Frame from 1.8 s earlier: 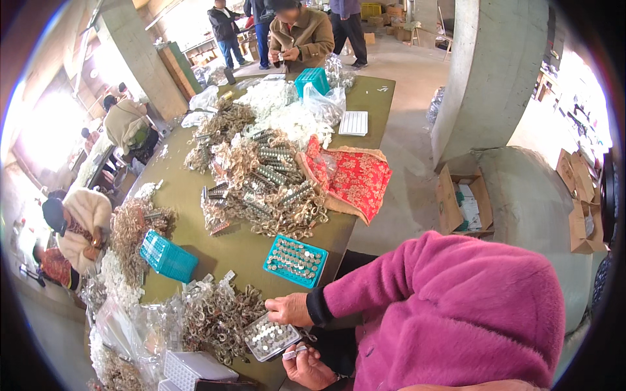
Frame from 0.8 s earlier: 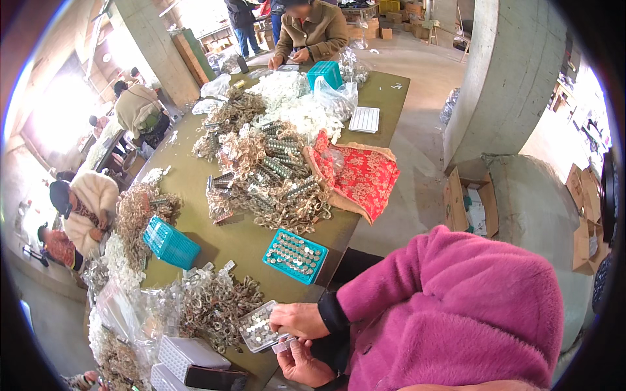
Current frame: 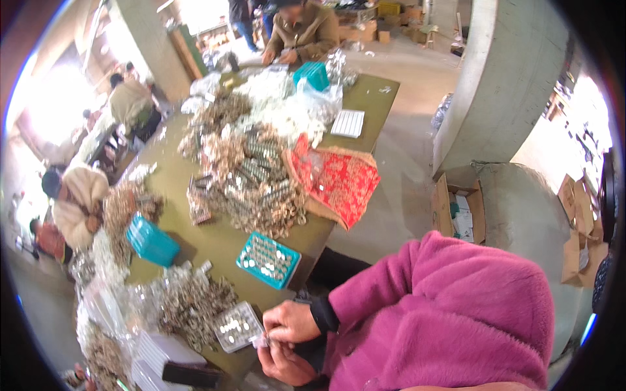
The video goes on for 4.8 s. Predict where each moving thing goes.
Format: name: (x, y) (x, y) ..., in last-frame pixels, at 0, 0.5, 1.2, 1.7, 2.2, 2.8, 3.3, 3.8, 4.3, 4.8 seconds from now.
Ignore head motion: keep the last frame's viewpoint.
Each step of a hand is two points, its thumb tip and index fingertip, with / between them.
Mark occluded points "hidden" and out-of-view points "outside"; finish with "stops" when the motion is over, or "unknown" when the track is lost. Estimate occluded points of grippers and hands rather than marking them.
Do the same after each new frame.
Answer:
small white LED light module: (261, 341) (269, 340) (273, 339) (273, 341) (269, 353) (273, 355) (280, 345) (295, 340) (285, 339) (289, 337)
left hand: (276, 339)/(269, 330) (283, 340)/(267, 334) (276, 344)/(271, 332) (281, 343)/(275, 336) (277, 356)/(269, 347) (286, 356)/(273, 347) (297, 350)/(289, 343) (307, 344)/(298, 338) (297, 338)/(283, 333) (296, 338)/(280, 332)
right hand: (271, 336)/(273, 332) (282, 333)/(286, 334) (287, 315)/(277, 318) (283, 316)/(275, 320) (284, 331)/(277, 332) (286, 351)/(281, 349) (300, 345)/(293, 345) (304, 342)/(297, 332) (290, 336)/(300, 341) (295, 333)/(307, 335)

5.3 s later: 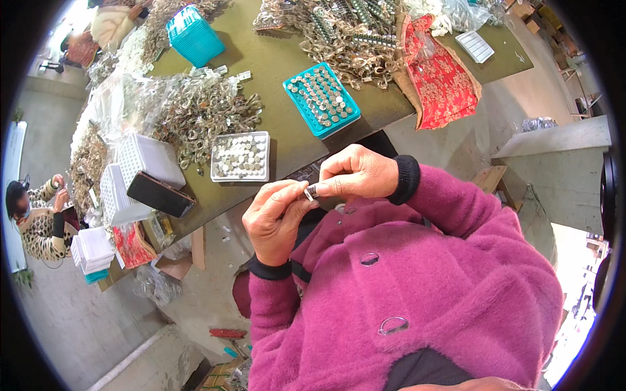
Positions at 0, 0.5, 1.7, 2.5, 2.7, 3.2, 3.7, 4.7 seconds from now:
small white LED light module: (310, 193) (334, 172) (332, 180) (321, 181) (321, 168) (318, 185) (329, 182) (321, 173)
left hand: (310, 200)/(304, 186) (337, 186)/(331, 171) (327, 176)/(311, 164) (317, 175)/(308, 165) (315, 172)/(309, 158) (309, 185)/(307, 173) (328, 185)/(326, 175) (307, 178)/(311, 162)
right hand: (319, 190)/(328, 200) (333, 182)/(344, 189) (423, 82)/(423, 79) (428, 70)/(429, 69) (377, 119)/(378, 115) (330, 187)/(332, 177) (340, 183)/(343, 174) (338, 164)/(335, 156)

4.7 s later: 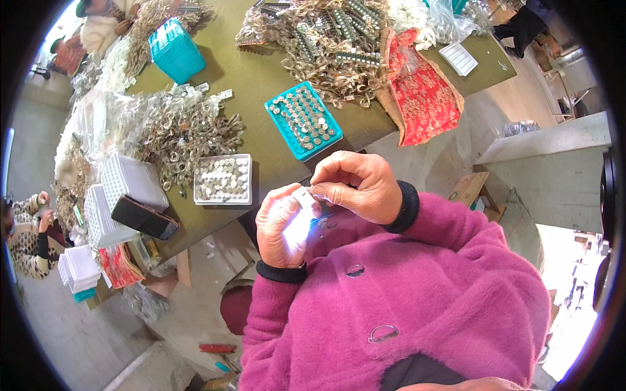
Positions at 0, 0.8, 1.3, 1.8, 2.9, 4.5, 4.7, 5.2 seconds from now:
small white LED light module: (304, 198) (304, 200) (298, 210) (283, 210) hidden hidden hidden hidden
small white LED light module: hidden hidden hidden hidden hidden (269, 194) (279, 195) (310, 196)
left hand: (291, 203)/(294, 187) (291, 201)/(295, 185) (283, 210)/(291, 193) (272, 213)/(282, 212) (107, 113)/(98, 114) (267, 195)/(262, 195) (276, 200)/(270, 199) (314, 203)/(315, 201)
right hand: (321, 190)/(318, 182) (315, 195)/(315, 189) (309, 204)/(308, 200) (289, 211)/(290, 206) (308, 226)/(307, 221) (281, 210)/(270, 191) (292, 211)/(284, 198) (308, 199)/(309, 194)

